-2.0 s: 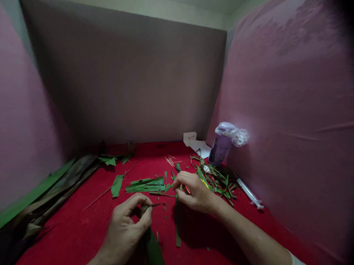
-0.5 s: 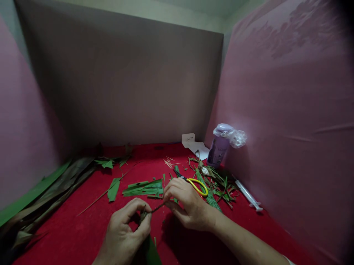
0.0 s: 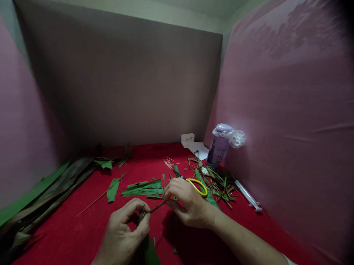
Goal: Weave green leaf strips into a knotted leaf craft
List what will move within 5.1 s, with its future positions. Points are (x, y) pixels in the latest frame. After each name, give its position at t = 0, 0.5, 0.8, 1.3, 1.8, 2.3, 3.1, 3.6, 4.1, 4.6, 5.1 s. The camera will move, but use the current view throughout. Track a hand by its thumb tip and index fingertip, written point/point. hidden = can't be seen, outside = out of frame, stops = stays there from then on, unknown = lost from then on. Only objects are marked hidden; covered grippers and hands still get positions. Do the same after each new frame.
wooden toothpick: hidden hidden hidden hidden hidden hidden hidden (171, 169) (157, 215) stops
left hand: (148, 214)/(149, 219) (147, 213)/(149, 216) (147, 214)/(148, 216) (148, 213)/(149, 216) (151, 215)/(152, 220) (151, 217)/(153, 222) (147, 213)/(147, 216) (143, 210)/(145, 212) (145, 209)/(147, 211) (146, 212)/(148, 213) (146, 212)/(148, 215)
right hand: (170, 202)/(168, 203) (169, 200)/(167, 206) (169, 200)/(167, 205) (163, 217)/(161, 196) (160, 214)/(157, 215) (162, 213)/(160, 216) (173, 165)/(174, 162) (175, 169)/(174, 171) (168, 220)/(165, 226) (166, 223)/(163, 230) (168, 224)/(164, 232)

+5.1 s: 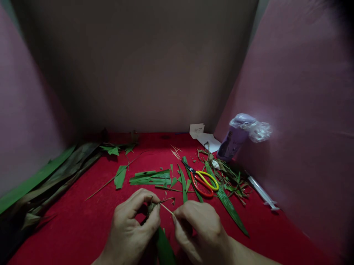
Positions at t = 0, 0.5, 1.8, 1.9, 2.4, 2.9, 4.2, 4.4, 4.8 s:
knotted green leaf craft: (152, 208) (153, 210) (161, 215) (161, 215) (161, 215) (155, 210) stops
wooden toothpick: (169, 211) (169, 212) (168, 212) (168, 212) (169, 213) (172, 217) stops
left hand: (157, 205)/(160, 209) (157, 206)/(160, 210) (165, 216)/(167, 222) (165, 216)/(168, 221) (166, 214)/(168, 221) (159, 208)/(162, 210) (158, 211)/(164, 213) stops
right hand: (181, 220)/(177, 229) (182, 222)/(178, 233) (180, 216)/(175, 222) (180, 215)/(177, 222) (180, 215)/(176, 223) (188, 224)/(182, 228) (184, 219)/(182, 225) stops

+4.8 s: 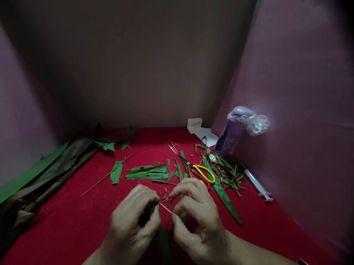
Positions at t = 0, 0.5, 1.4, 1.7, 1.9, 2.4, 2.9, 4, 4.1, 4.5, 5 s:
wooden toothpick: (168, 210) (167, 210) (164, 206) (163, 206) (163, 205) (163, 205) (164, 204) (167, 211) (168, 209) (178, 190) (175, 211)
left hand: (154, 203)/(161, 206) (156, 204)/(163, 207) (154, 200)/(160, 205) (154, 200)/(161, 204) (155, 200)/(162, 205) (156, 201)/(163, 203) (160, 203)/(166, 203) (156, 203)/(163, 199) (156, 203)/(162, 200) (158, 203)/(164, 200) (162, 207)/(169, 207)
right hand: (180, 214)/(179, 220) (179, 213)/(180, 221) (175, 211)/(175, 219) (175, 212)/(175, 220) (174, 210)/(173, 221) (171, 210)/(173, 222) (172, 208)/(175, 220) (178, 215)/(179, 225) (179, 213)/(180, 222) (185, 198)/(178, 199) (174, 211)/(168, 206)

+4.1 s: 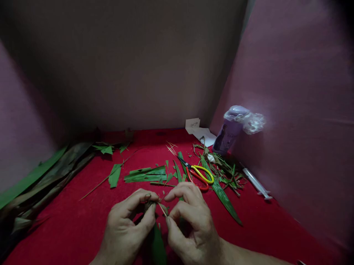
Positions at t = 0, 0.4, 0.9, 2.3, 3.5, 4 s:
knotted green leaf craft: (149, 205) (150, 206) (154, 210) stops
wooden toothpick: (164, 212) (175, 192) (172, 213) (172, 208) (165, 214) (164, 214)
left hand: (153, 206)/(159, 203) (155, 206)/(161, 202) (159, 210)/(166, 210) (156, 209)/(161, 211) (156, 212)/(162, 215) (158, 211)/(162, 217)
right hand: (176, 215)/(176, 225) (182, 200)/(175, 201) (172, 213)/(165, 208) (181, 213)/(175, 206) (176, 224)/(169, 233) (170, 222)/(166, 233)

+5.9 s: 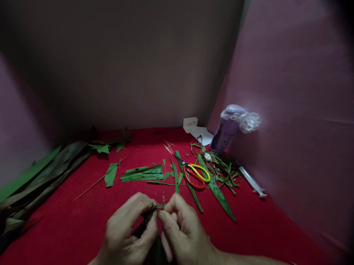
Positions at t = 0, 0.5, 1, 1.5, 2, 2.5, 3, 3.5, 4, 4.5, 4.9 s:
wooden toothpick: hidden hidden (161, 209) (160, 209) (161, 215) (160, 211) (161, 213) (162, 208) (169, 192) (190, 158) hidden
left hand: (153, 213)/(158, 213) (153, 213)/(158, 212) (156, 214)/(163, 213) (153, 212)/(159, 207) (153, 215)/(158, 213) (154, 215)/(159, 221) (153, 213)/(157, 218) (153, 214)/(161, 220) (152, 214)/(161, 218) (153, 212)/(157, 216) (157, 209)/(154, 212)
right hand: (161, 210)/(164, 221) (164, 211)/(163, 223) (165, 207)/(166, 222) (163, 209)/(165, 221) (165, 215)/(164, 227) (163, 215)/(165, 226) (163, 218)/(164, 229) (166, 216)/(162, 223) (172, 199)/(172, 206) (193, 158)/(192, 164) (182, 174)/(169, 175)

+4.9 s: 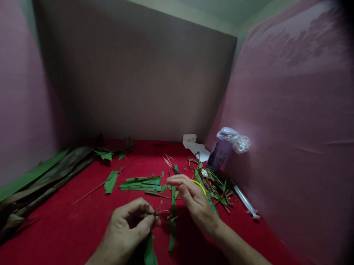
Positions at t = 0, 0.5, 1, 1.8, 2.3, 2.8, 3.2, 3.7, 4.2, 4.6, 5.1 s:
knotted green leaf craft: (150, 217) (153, 222) (156, 225) (155, 226) (156, 225) (157, 218) (159, 221) stops
left hand: (156, 214)/(153, 216) (159, 223)/(158, 228) (158, 224)/(160, 228) (163, 227)/(161, 229) (165, 228)/(165, 226) (164, 221)/(161, 222) (167, 225)/(166, 225) (168, 223)/(163, 226) (166, 222)/(160, 226) (165, 224)/(164, 228) (165, 223)/(166, 226)
right hand: (181, 183)/(169, 183) (163, 220)/(165, 222) (168, 216)/(169, 224) (166, 218)/(169, 223) (166, 217)/(170, 220) (169, 211)/(172, 215) (165, 213)/(169, 219) (171, 210)/(172, 203) (175, 207)/(173, 197) (173, 202)/(173, 199) (172, 197)/(175, 203)

